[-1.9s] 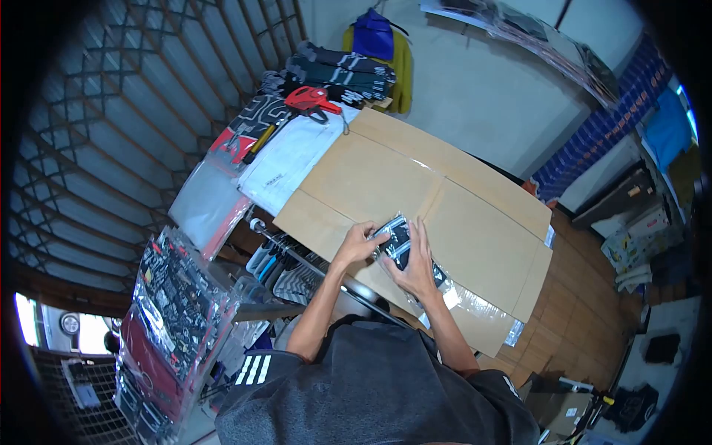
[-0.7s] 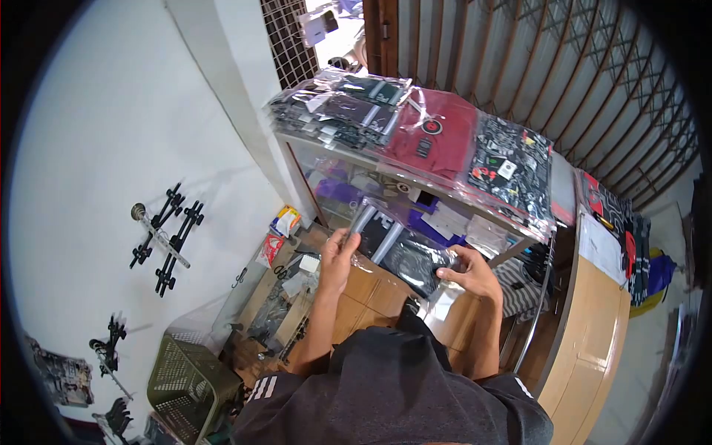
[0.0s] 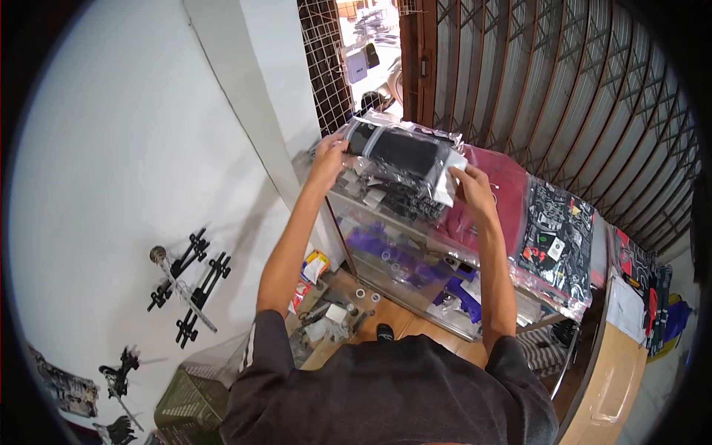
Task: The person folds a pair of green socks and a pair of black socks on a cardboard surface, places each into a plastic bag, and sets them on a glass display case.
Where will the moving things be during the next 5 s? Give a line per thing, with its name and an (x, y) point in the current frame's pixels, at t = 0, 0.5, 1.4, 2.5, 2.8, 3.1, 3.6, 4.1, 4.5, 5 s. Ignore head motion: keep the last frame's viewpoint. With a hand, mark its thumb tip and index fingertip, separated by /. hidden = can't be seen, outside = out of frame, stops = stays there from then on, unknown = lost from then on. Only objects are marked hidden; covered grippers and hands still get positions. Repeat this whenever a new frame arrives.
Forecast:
packaged black striped socks: (403, 155) (376, 129) (373, 134) (373, 134) (373, 134) hidden hidden hidden hidden hidden
left hand: (346, 140)/(348, 137) (339, 121)/(341, 120) (389, 136)/(375, 124) (388, 338)/(391, 330) (393, 368)/(391, 361) (450, 363)/(447, 349) (520, 424)/(522, 414) (589, 409)/(591, 405) (618, 389)/(618, 387) (645, 366)/(644, 365)
right hand: (453, 166)/(447, 168) (405, 135)/(415, 127) (406, 149)/(414, 136) (406, 399)/(411, 401) (420, 414)/(420, 415) (479, 418)/(480, 417) outside outside (587, 441)/outside (598, 426)/(599, 439)

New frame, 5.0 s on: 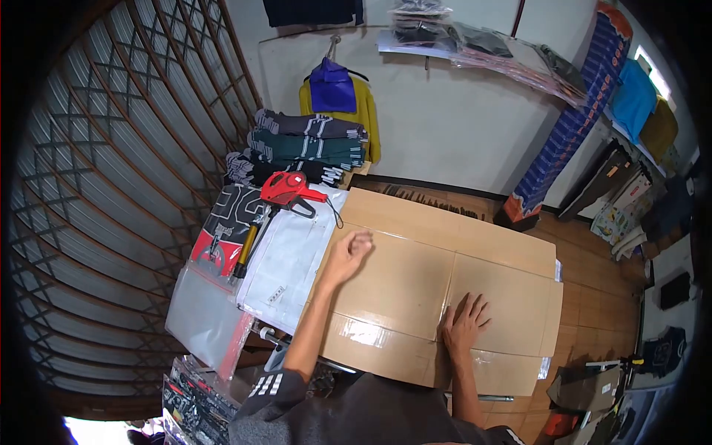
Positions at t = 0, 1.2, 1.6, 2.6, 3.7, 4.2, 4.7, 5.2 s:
black socks with grey soles: hidden (298, 165) (289, 153) (474, 345) (482, 336) (485, 339) (484, 342) (471, 338)
left hand: (370, 244)/(369, 235) (338, 165)/(334, 161) (286, 122)/(283, 125) (498, 345)/(494, 321) (499, 342)/(504, 328) (496, 347)/(503, 321) (490, 341)/(498, 319) (414, 331)/(404, 318)
right hand: (449, 310)/(473, 295) (451, 309)/(473, 293) (451, 309)/(472, 295) (523, 345)/(530, 333) (528, 338)/(542, 328) (535, 339)/(546, 328) (513, 336)/(527, 317) (470, 346)/(482, 325)

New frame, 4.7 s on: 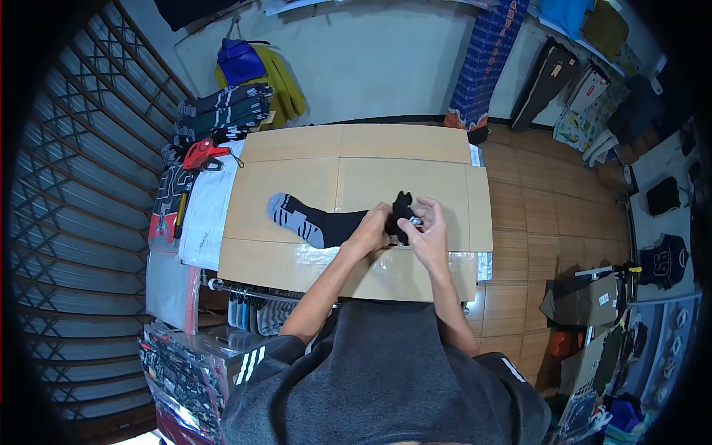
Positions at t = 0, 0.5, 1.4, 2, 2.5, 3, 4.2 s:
black socks with grey soles: (350, 227) (343, 228) (340, 228) (370, 229) (369, 229) (352, 230) (361, 231)
left hand: (395, 237)/(397, 212) (304, 237)/(294, 228) (311, 229)/(300, 220) (355, 252)/(351, 208) (363, 253)/(358, 205) (337, 302)/(313, 284) (237, 373)/(233, 372)
right hand: (400, 220)/(417, 199) (356, 240)/(369, 217) (371, 230)/(381, 206) (381, 234)/(391, 204) (372, 235)/(379, 212) (374, 233)/(381, 211) (353, 365)/(359, 345)

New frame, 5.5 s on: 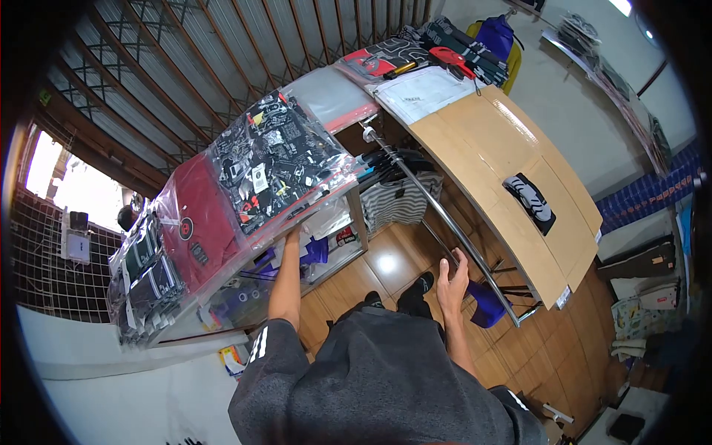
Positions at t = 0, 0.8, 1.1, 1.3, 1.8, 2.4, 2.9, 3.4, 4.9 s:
black socks with grey soles: (531, 204) (531, 204) (531, 204) (531, 204) (531, 204) (533, 201) (546, 210) (517, 205) (503, 171)
clear plastic bag with white header: hidden (326, 223) (371, 243) (393, 246) (466, 193) (529, 142) (505, 147) (505, 147) (482, 140)
left hand: (296, 209)/(297, 209) (333, 242)/(327, 244) (353, 255)/(350, 253) (341, 240)/(338, 238) (422, 189)/(418, 185) (500, 164)/(510, 155) (505, 192)/(506, 185) (500, 196)/(507, 181) (489, 183)/(475, 150)
right hand: (445, 261)/(457, 249) (368, 250)/(373, 245) (380, 252)/(380, 245) (429, 253)/(427, 245) (513, 216)/(513, 211) (530, 216)/(545, 200) (545, 217)/(559, 214) (532, 220)/(536, 201) (498, 180)/(515, 165)

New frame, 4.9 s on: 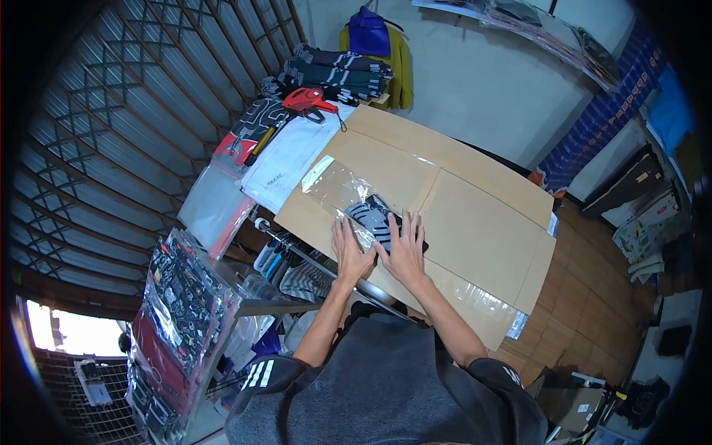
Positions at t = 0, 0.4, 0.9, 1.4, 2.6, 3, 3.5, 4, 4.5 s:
black socks with grey soles: (385, 224) (398, 242) (387, 211) (381, 198) (389, 199) (392, 200) (420, 225) (442, 252) (433, 261)
clear plastic bag with white header: (347, 200) (380, 195) (378, 193) (378, 194) (387, 195) (390, 194) (419, 219) (442, 256) (436, 268)
left hand: (374, 245)/(342, 216) (381, 255)/(362, 217) (381, 255)/(363, 217) (382, 255)/(365, 217) (375, 239)/(376, 234) (377, 233)/(373, 238) (400, 260)/(406, 248) (428, 211)/(419, 221) (406, 224)/(394, 229)
right hand: (376, 245)/(393, 215) (405, 276)/(409, 258) (390, 252)/(394, 231) (389, 252)/(386, 229) (421, 233)/(418, 225) (420, 225)/(422, 228) (447, 244)/(445, 245) (496, 239)/(503, 221) (409, 253)/(420, 228)

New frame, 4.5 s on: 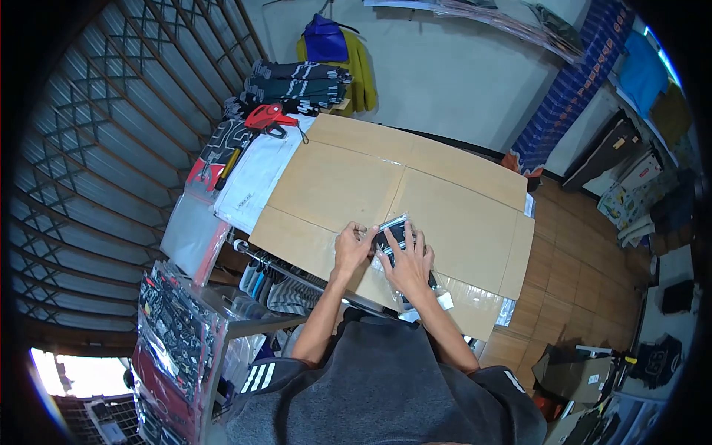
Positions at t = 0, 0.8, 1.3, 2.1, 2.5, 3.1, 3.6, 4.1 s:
black socks with grey soles: (408, 260) (405, 258) (406, 262) (262, 431) outside outside outside outside
clear plastic bag with white header: (412, 267) (407, 265) (409, 267) (264, 432) outside outside outside outside
left hand: (375, 228)/(365, 234) (366, 224)/(365, 223) (375, 230)/(372, 230) (258, 428)/(250, 424) outside outside outside outside
right hand: (381, 257)/(389, 230) (382, 258)/(387, 233) (382, 260)/(387, 232) (263, 431)/(255, 420) outside (153, 441)/(153, 441) outside outside

